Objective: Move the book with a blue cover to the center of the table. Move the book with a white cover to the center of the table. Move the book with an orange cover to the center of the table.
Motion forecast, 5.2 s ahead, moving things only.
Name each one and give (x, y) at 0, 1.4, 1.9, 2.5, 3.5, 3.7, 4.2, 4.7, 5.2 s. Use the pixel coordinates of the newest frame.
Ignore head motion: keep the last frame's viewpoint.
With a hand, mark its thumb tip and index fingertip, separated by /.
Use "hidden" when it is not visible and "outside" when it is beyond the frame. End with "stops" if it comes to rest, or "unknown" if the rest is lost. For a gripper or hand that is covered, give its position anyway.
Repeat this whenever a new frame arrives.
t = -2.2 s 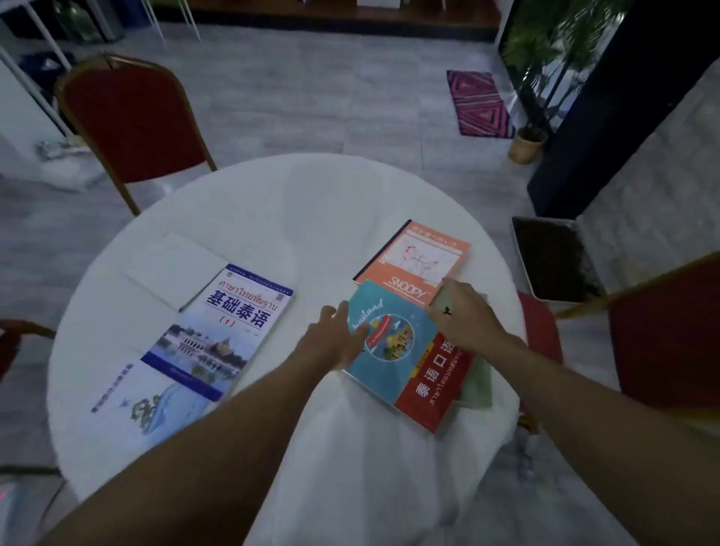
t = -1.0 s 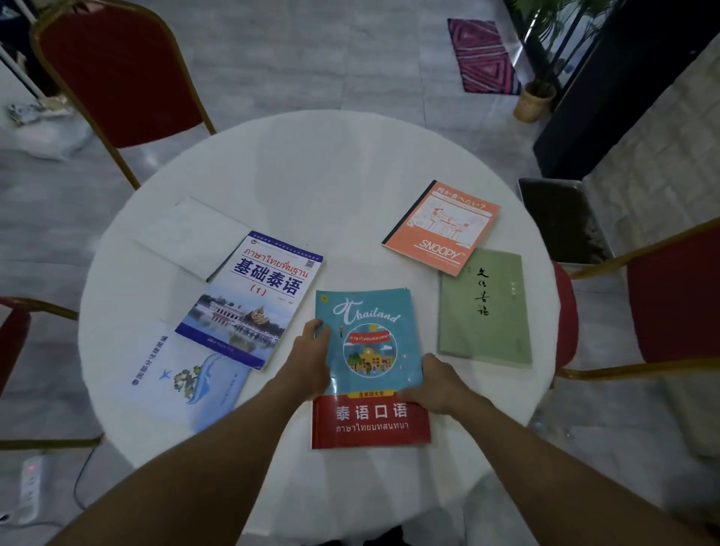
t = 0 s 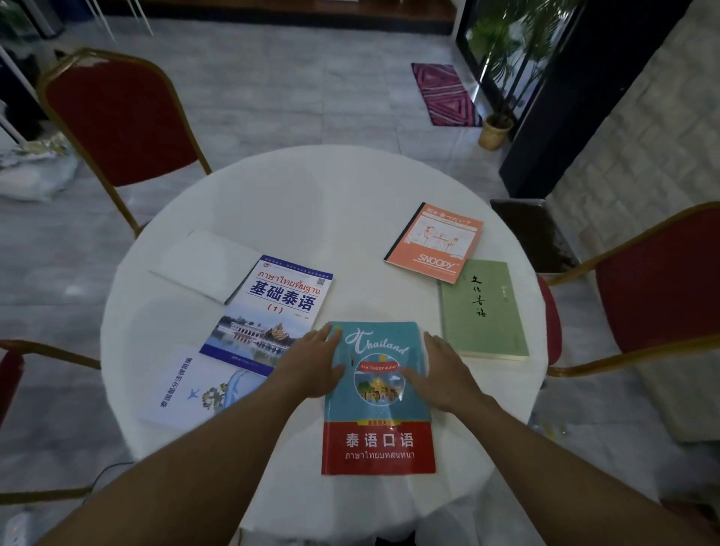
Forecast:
white and navy Thai textbook: (270, 314) (279, 316) (288, 325) (313, 326) (377, 395) (376, 398) (365, 401) stops
left hand: (347, 364)/(340, 324) (263, 325)/(232, 316) (253, 321)/(240, 323) (272, 316)/(269, 304) (350, 410)/(335, 376) (344, 413)/(331, 380) (356, 352)/(337, 312) (397, 264)/(379, 239) (409, 251)/(394, 245)
right hand: (397, 362)/(425, 331) (310, 330)/(324, 313) (306, 328)/(324, 312) (329, 326)/(334, 309) (397, 394)/(422, 364) (396, 397)/(415, 375) (408, 344)/(435, 329) (443, 269)/(455, 263) (443, 257)/(462, 246)

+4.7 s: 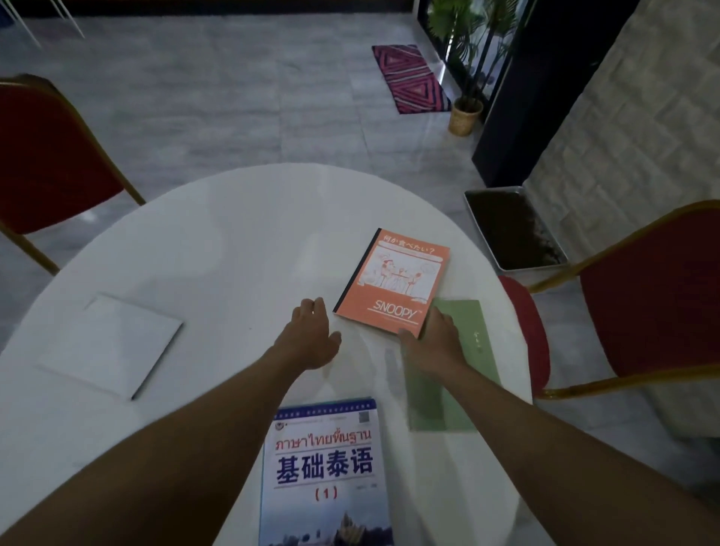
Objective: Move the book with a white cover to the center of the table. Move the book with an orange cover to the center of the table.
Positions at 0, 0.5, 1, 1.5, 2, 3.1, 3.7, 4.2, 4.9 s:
white and navy Thai textbook: (325, 490) (325, 490) (325, 490) (325, 490) (325, 490) (325, 490) (325, 490) (278, 423) (271, 361)
orange Snoopy notebook: (394, 281) (399, 279) (388, 286) (365, 329) (335, 467) (330, 508) (330, 509) (329, 506) (319, 407)
left hand: (341, 331)/(319, 297) (361, 301)/(345, 291) (344, 317)/(340, 299) (333, 382)/(321, 347) (292, 538)/(274, 468) outside/(268, 514) outside/(268, 508) outside/(267, 507) (284, 446)/(267, 415)
right hand: (399, 330)/(414, 317) (402, 303)/(425, 285) (405, 318)/(420, 282) (390, 370)/(408, 320) (367, 511)/(381, 441) (346, 540)/(388, 469) (346, 538)/(379, 483) (346, 538)/(382, 476) (341, 433)/(364, 390)

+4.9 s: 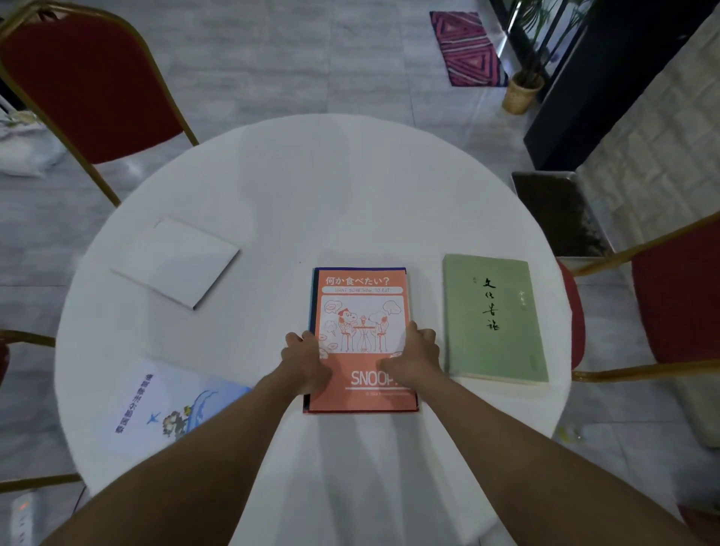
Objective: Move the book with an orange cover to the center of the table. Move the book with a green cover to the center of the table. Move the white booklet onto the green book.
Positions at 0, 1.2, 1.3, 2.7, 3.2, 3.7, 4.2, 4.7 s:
orange Snoopy notebook: (361, 338) (363, 269) stops
green book: (494, 316) (494, 316) (487, 313) (428, 441) (360, 442) (365, 423) stops
light blue booklet with dolphin: (174, 411) (174, 411) (174, 411) (174, 411) (174, 411) (174, 411) (174, 411) (194, 413)
left hand: (328, 365)/(312, 338) (415, 288)/(403, 264) (444, 290)/(429, 274) (399, 450)/(379, 399) (323, 465)/(299, 416) (282, 402)/(254, 372) (203, 342)/(173, 324) (191, 381)/(155, 341)
right hand: (380, 363)/(404, 329) (464, 287)/(479, 277) (483, 296)/(504, 283) (428, 441)/(482, 412) (355, 449)/(406, 404) (330, 389)/(372, 345) (251, 335)/(293, 296) (201, 344)/(239, 301)

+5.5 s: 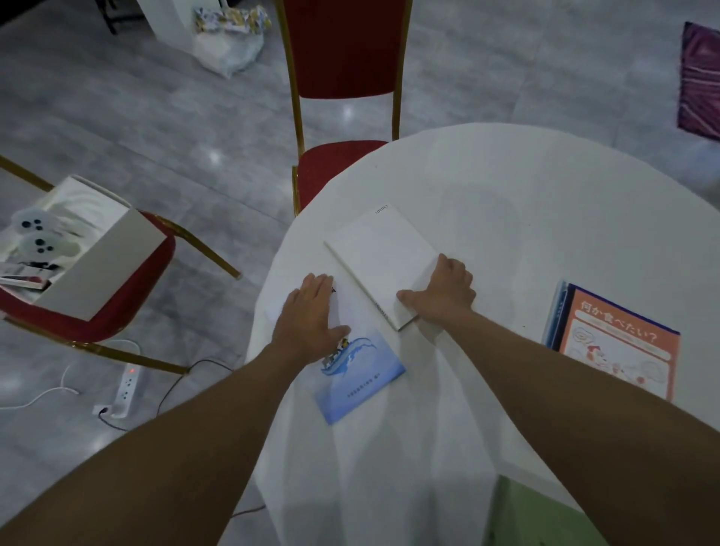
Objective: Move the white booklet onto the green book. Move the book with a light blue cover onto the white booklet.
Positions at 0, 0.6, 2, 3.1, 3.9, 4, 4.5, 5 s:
green book: (540, 518) (540, 518) (540, 518) (540, 518) outside outside outside (511, 472)
white booklet: (385, 263) (400, 280) outside hidden hidden hidden hidden hidden
light blue booklet with dolphin: (340, 351) (332, 351) (435, 513) outside outside (499, 545) (466, 513) (398, 435)
left hand: (350, 327)/(328, 280) (342, 336)/(279, 335) (450, 527)/(439, 480) outside/(512, 533) outside/(481, 532) outside/(482, 533) outside/(455, 507) (415, 451)/(381, 427)
right hand: (397, 293)/(444, 259) (408, 312)/(457, 293) outside outside outside outside outside (468, 488)/(479, 469)

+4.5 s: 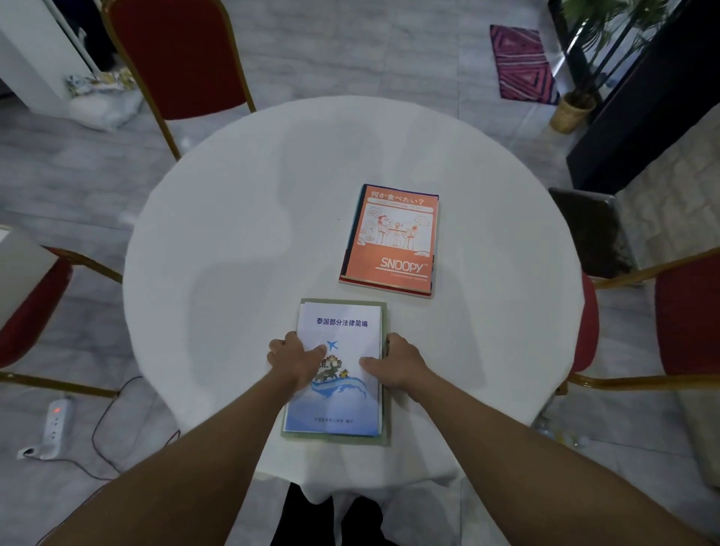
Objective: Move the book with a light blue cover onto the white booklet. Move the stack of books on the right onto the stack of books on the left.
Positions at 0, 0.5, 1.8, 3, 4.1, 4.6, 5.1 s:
white and navy Thai textbook: hidden hidden (398, 186) (402, 266) (433, 250) (434, 257) (431, 249)
orange Snoopy notebook: (393, 239) (393, 239) (391, 241) (395, 335) (427, 297) stops
green book: (385, 338) (309, 287) stops
light blue booklet with dolphin: (335, 368) (277, 334) (243, 312) stops
left hand: (323, 342)/(295, 337) (252, 304)/(232, 304) (361, 247)/(347, 243) (362, 353)/(348, 333) (399, 294)/(392, 253) (392, 292)/(393, 261) (385, 290)/(383, 257)
right hand: (361, 357)/(379, 347) (290, 313)/(309, 310) (404, 262)/(430, 258) (409, 368)/(440, 346) (439, 305)/(461, 279) (438, 305)/(461, 288) (438, 303)/(459, 288)

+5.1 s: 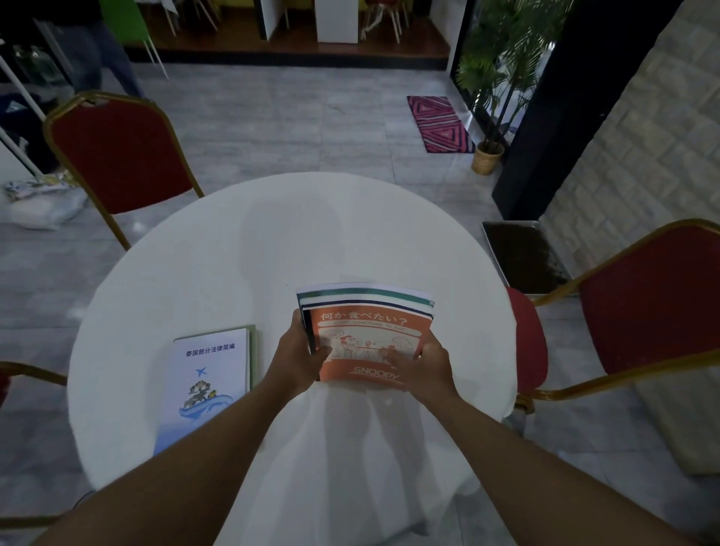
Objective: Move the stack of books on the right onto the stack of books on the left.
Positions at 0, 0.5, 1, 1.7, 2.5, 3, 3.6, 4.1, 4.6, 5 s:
teal and red Thailand book: (366, 293) (372, 262) (382, 321) stops
white and navy Thai textbook: (366, 303) (373, 271) (384, 324) hidden hidden hidden hidden hidden hidden hidden
orange Snoopy notebook: (367, 344) (370, 340) (390, 388) (380, 375) stops
green book: (253, 358) (253, 358) (253, 358) (253, 358) (217, 343) (136, 300) (157, 312) (162, 315) (188, 298) (204, 326)
light blue booklet with dolphin: (202, 388) (202, 388) (202, 388) (202, 388) (230, 397) (220, 368) (231, 360) (229, 363) (240, 374) (249, 405)
left hand: (331, 347)/(323, 317) (336, 339)/(321, 312) (355, 378)/(339, 366) (304, 363)/(287, 342) (179, 412)/(166, 412) (184, 380)/(153, 373) (179, 372)/(161, 333) (184, 373)/(168, 334) (192, 369)/(185, 367) (205, 398)/(189, 400)
right hand: (380, 350)/(395, 333) (386, 338)/(409, 324) (403, 376)/(421, 370) (356, 356)/(386, 335) (223, 397)/(255, 382) (214, 364)/(224, 330) (224, 362)/(230, 322) (228, 365)/(228, 325) (232, 354)/(259, 334) (242, 387)/(264, 374)

